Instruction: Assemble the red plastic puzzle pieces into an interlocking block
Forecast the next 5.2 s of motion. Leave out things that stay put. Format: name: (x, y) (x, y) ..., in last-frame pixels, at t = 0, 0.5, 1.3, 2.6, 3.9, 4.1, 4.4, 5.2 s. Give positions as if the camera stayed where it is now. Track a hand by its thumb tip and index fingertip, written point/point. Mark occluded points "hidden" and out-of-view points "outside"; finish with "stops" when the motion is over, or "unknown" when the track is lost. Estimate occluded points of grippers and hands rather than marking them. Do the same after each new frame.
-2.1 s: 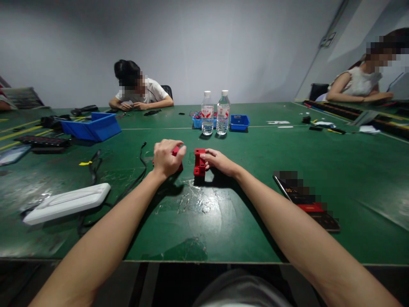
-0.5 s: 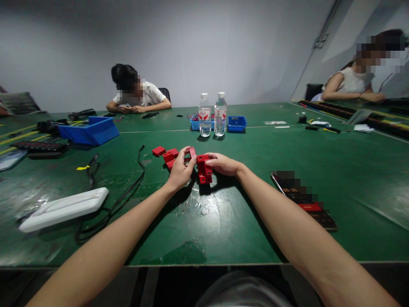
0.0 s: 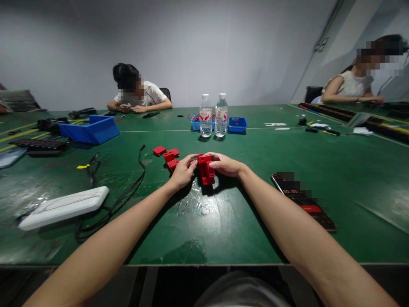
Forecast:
flat red puzzle piece: hidden hidden (216, 155) (218, 160) (226, 156) (220, 157) (218, 154) (211, 159)
left hand: (200, 161)/(202, 156) (210, 168)/(203, 155) (212, 182)/(205, 160) stops
right hand: (209, 166)/(203, 159) (205, 161)/(201, 159) (215, 148)/(216, 148) (217, 150)/(216, 149) (235, 145)/(222, 147) (232, 144)/(222, 148) (231, 143)/(218, 146) (209, 160)/(209, 153)

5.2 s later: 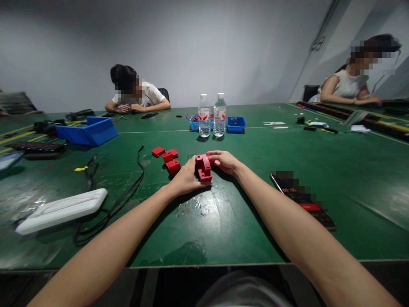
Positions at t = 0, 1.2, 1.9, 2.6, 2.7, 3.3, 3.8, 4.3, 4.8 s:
flat red puzzle piece: (210, 159) (213, 152) (208, 151) (206, 160) (207, 160) (204, 157) (203, 157) (212, 151) (217, 150)
left hand: (211, 184)/(207, 160) (211, 183)/(205, 160) (213, 181)/(203, 159) (213, 175)/(201, 161) (213, 175)/(201, 161) (210, 169)/(200, 160) (211, 172)/(199, 160) (213, 178)/(200, 155) (212, 182)/(204, 151)
right hand: (208, 160)/(208, 153) (216, 146)/(210, 151) (211, 143)/(207, 147) (204, 152)/(205, 152) (204, 150)/(204, 152) (204, 153)/(202, 148) (202, 156)/(201, 149) (216, 145)/(213, 148) (209, 145)/(214, 147)

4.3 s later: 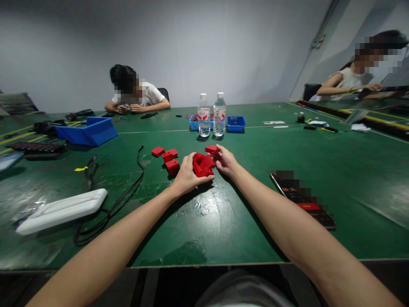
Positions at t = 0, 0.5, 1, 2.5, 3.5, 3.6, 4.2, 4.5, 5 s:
red U-shaped puzzle base: (203, 166) (204, 166) (202, 165) (199, 163) (195, 162) (195, 163) (197, 161) (195, 166) (198, 163)
flat red puzzle piece: (212, 150) (217, 149) (213, 148) (201, 154) (196, 151) (195, 153) hidden hidden hidden
left hand: (213, 178)/(200, 154) (212, 182)/(204, 151) (209, 179)/(199, 151) (208, 177)/(199, 152) (207, 176)/(193, 151) (207, 174)/(193, 151) (205, 171)/(193, 150) (189, 153)/(196, 148) (197, 157)/(196, 151)
right hand: (216, 145)/(213, 147) (209, 144)/(214, 146) (210, 141)/(213, 143) (195, 161)/(199, 138) (196, 158)/(193, 139) (196, 158)/(190, 140) (198, 154)/(190, 143) (194, 162)/(186, 145) (191, 171)/(192, 145)

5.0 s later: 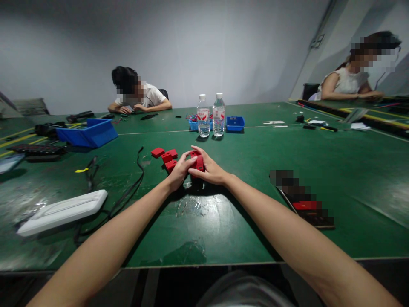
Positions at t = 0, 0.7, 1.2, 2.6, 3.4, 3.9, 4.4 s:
red U-shaped puzzle base: (197, 164) (197, 165) (197, 164) (247, 143) (255, 140) stops
red U-shaped puzzle base: (169, 164) (169, 164) (169, 164) (166, 157) (189, 164) (200, 171) (199, 167)
left hand: (197, 158)/(195, 152) (197, 159)/(195, 153) (196, 158)/(194, 152) (190, 169)/(183, 159) (199, 173)/(205, 165) (207, 180)/(207, 167) (207, 175)/(201, 170)
right hand: (190, 172)/(191, 146) (191, 168)/(189, 151) (189, 176)/(190, 147) (237, 149)/(257, 137) (256, 147)/(260, 141) (261, 144)/(263, 145) (255, 146)/(260, 138)

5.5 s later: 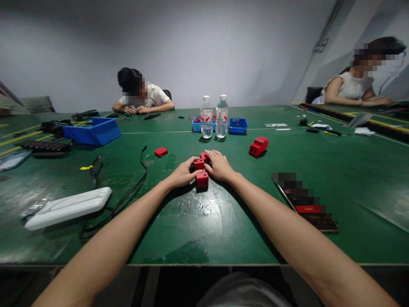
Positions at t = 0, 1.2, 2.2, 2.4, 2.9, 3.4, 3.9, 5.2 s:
red U-shaped puzzle base: (201, 173) (202, 169) (202, 165) (202, 164) stops
left hand: (203, 171)/(204, 162) (202, 162)/(200, 158) stops
right hand: (205, 164)/(203, 152) (206, 156)/(207, 165) (205, 160)/(205, 161) (205, 161)/(206, 162) (205, 161)/(207, 160) (205, 161)/(206, 161) (205, 161)/(206, 160) (204, 160)/(203, 156)

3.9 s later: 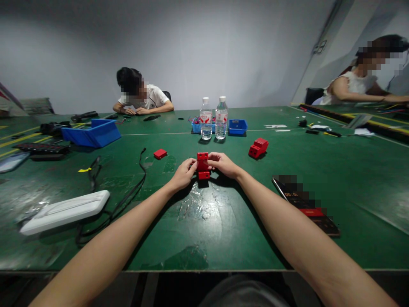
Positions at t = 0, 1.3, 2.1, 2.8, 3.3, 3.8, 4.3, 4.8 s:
red U-shaped puzzle base: (203, 166) (205, 166) (202, 163) (203, 160) (209, 164) (209, 170) (191, 161) (194, 163)
flat red puzzle piece: hidden hidden hidden hidden hidden hidden (204, 159) (211, 154)
left hand: (199, 162)/(201, 165) (199, 162)/(201, 167) (203, 165)/(202, 166) (204, 171)/(201, 165) (210, 177)/(212, 170) (206, 170)/(205, 173) (192, 160)/(191, 162) (198, 160)/(194, 162)
right hand: (204, 163)/(205, 162) (203, 162)/(202, 158) (206, 153)/(210, 159) (207, 151)/(204, 155) (203, 156)/(205, 157) (201, 165)/(201, 159) (200, 166)/(199, 160) (213, 146)/(211, 151)

